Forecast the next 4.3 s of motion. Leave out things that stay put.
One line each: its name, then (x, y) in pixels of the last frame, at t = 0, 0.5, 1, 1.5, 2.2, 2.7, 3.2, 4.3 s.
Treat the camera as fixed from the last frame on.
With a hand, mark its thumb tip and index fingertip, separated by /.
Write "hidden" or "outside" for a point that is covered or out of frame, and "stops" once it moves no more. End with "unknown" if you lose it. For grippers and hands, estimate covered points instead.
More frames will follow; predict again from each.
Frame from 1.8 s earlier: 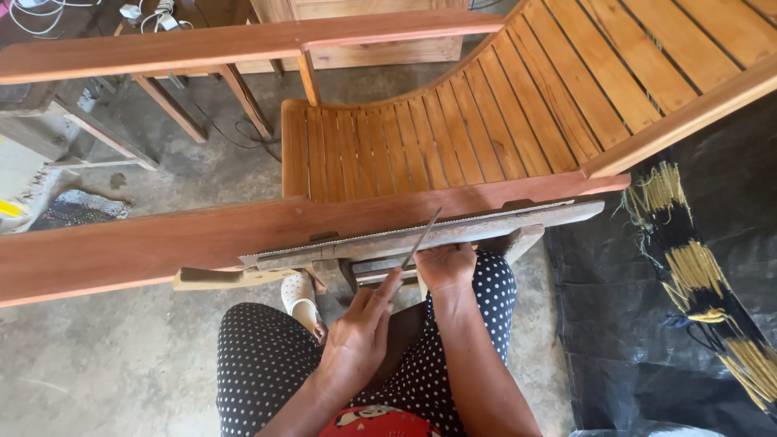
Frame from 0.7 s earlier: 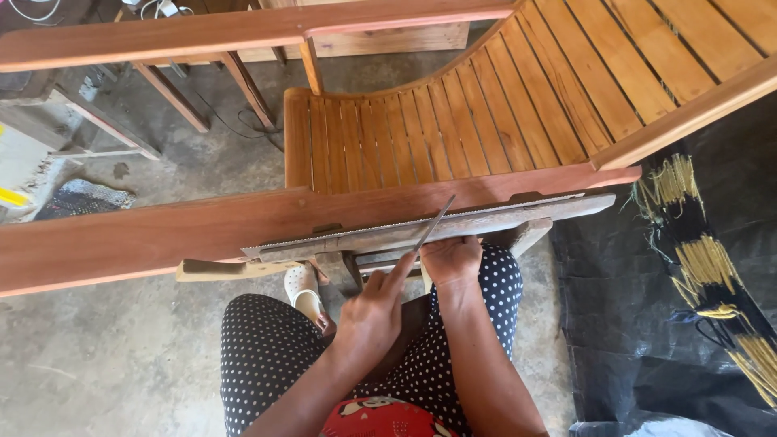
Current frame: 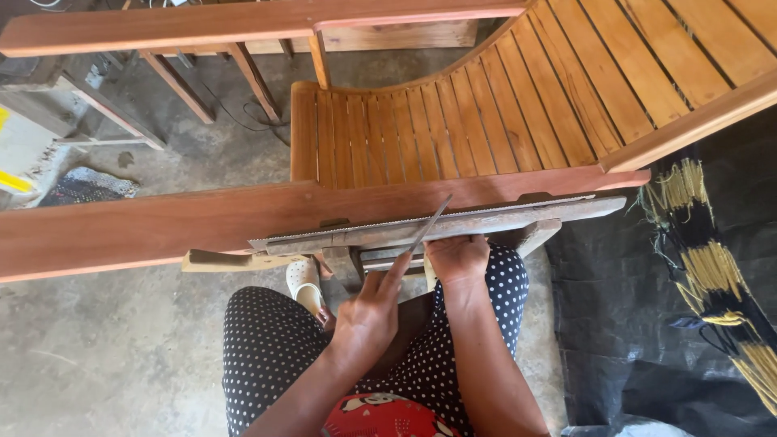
thin metal hand file: (424, 232) (413, 238) (418, 217) (426, 230) (425, 237) (444, 211) (439, 226) (434, 232)
left hand: (386, 295)/(403, 253) (379, 302)/(387, 263) (389, 275)/(397, 234) (385, 297)/(403, 249) (386, 305)/(401, 259) (413, 269)/(421, 228) (401, 294)/(416, 242) (393, 301)/(411, 250)

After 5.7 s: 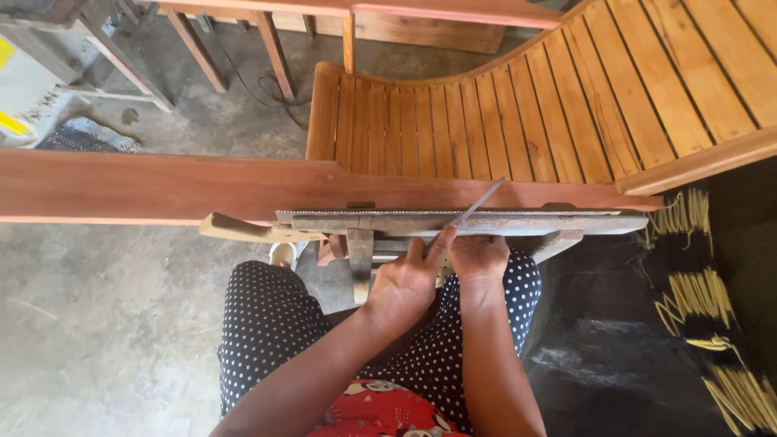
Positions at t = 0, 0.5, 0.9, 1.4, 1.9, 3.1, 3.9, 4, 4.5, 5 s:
thin metal hand file: (470, 211) (446, 228) (450, 229) (453, 229) (454, 229) (452, 241) (461, 225) (463, 227) (480, 198) (479, 207)
left hand: (422, 272)/(447, 224) (395, 294)/(421, 246) (405, 294)/(424, 246) (409, 295)/(425, 245) (409, 299)/(427, 248) (397, 307)/(422, 264) (411, 294)/(431, 243) (412, 296)/(433, 245) (444, 247)/(457, 210) (428, 271)/(453, 225)

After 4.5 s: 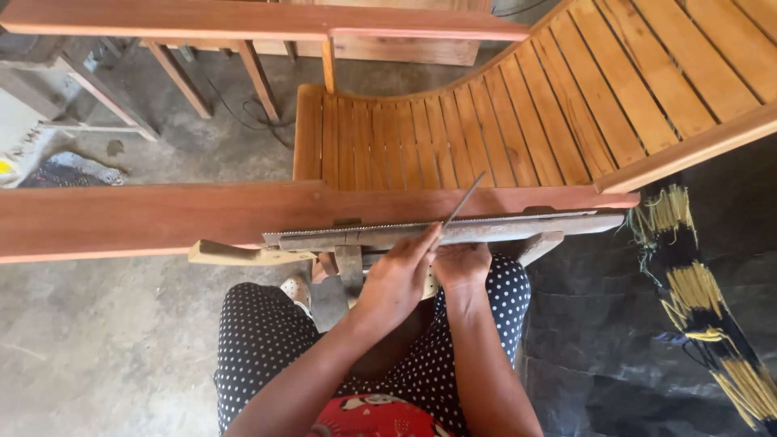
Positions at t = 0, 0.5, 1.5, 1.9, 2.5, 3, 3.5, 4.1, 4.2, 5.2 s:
thin metal hand file: (455, 212) (457, 220) (451, 217) (442, 249) (456, 233) (466, 213) (439, 242) (445, 233) (455, 222) (462, 216)
left hand: (424, 262)/(434, 225) (413, 287)/(433, 240) (426, 271)/(430, 229) (406, 314)/(415, 269) (424, 289)/(436, 250) (438, 263)/(448, 226) (398, 304)/(411, 255) (399, 297)/(418, 250) (409, 285)/(431, 238) (425, 271)/(440, 231)

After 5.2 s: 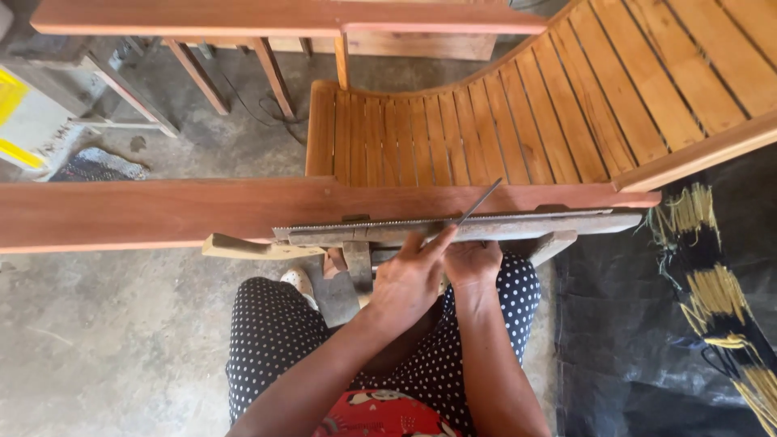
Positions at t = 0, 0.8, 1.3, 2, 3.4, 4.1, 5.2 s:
thin metal hand file: (470, 210) (463, 217) (469, 221) (481, 211) (437, 252) (444, 235) (449, 234)
left hand: (432, 265)/(447, 225) (427, 274)/(441, 235) (422, 286)/(447, 240) (440, 268)/(457, 227) (393, 323)/(412, 272) (397, 305)/(414, 259) (404, 302)/(423, 254)

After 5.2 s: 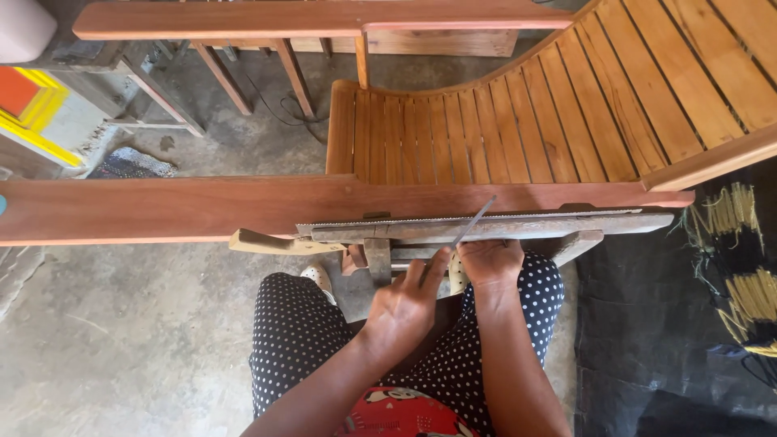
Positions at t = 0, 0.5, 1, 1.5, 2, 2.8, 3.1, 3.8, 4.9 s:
thin metal hand file: (467, 228) (474, 211) (455, 231) (448, 241) (480, 207) (459, 211) (431, 235) (453, 209) (431, 248)
left hand: (421, 296)/(441, 248) (443, 259)/(452, 223) (413, 294)/(431, 253) (412, 296)/(424, 260) (443, 266)/(457, 225) (416, 272)/(437, 226) (391, 295)/(408, 255) (424, 262)/(433, 227) (398, 304)/(406, 268)

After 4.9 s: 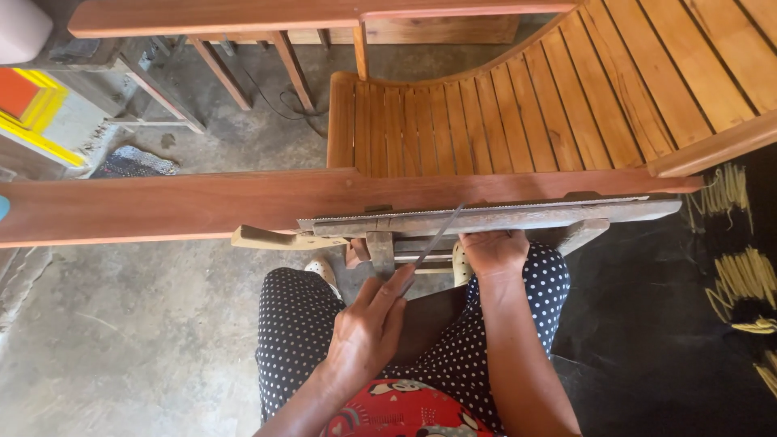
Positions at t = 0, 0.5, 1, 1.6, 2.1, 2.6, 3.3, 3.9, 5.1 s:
thin metal hand file: (432, 244) (418, 247) (436, 211) (445, 204) (429, 231) (436, 230) (449, 205) (461, 224) (476, 212)
left hand: (400, 301)/(407, 265) (386, 304)/(391, 270) (410, 264)/(414, 227) (417, 260)/(423, 221) (397, 288)/(407, 252) (405, 287)/(413, 251) (424, 258)/(432, 221) (419, 291)/(436, 241) (447, 267)/(453, 228)

